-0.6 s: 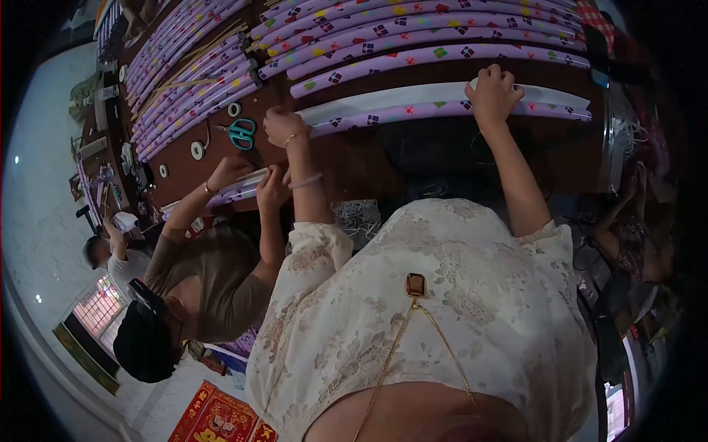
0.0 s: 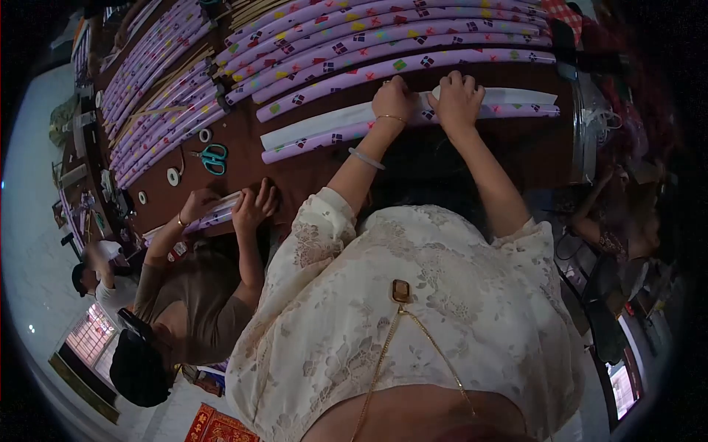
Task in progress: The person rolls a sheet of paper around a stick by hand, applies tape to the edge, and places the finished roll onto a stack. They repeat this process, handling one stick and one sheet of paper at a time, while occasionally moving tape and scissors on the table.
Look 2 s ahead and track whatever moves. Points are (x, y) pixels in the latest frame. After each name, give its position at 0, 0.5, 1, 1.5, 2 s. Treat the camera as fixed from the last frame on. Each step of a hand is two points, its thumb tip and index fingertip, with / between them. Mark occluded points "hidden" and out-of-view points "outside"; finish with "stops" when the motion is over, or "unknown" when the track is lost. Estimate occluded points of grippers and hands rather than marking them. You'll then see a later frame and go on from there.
crumpled white tape backing strip: (436, 93) (490, 93) (523, 94) (521, 97) (518, 97)
left hand: (417, 95)/(402, 91) (415, 96)/(402, 94) (411, 101)/(402, 94) (408, 102)/(437, 89) (409, 110)/(446, 97)
right hand: (435, 96)/(449, 85) (478, 93)/(493, 89) (516, 96)/(527, 89) (511, 99)/(523, 95) (509, 98)/(522, 90)

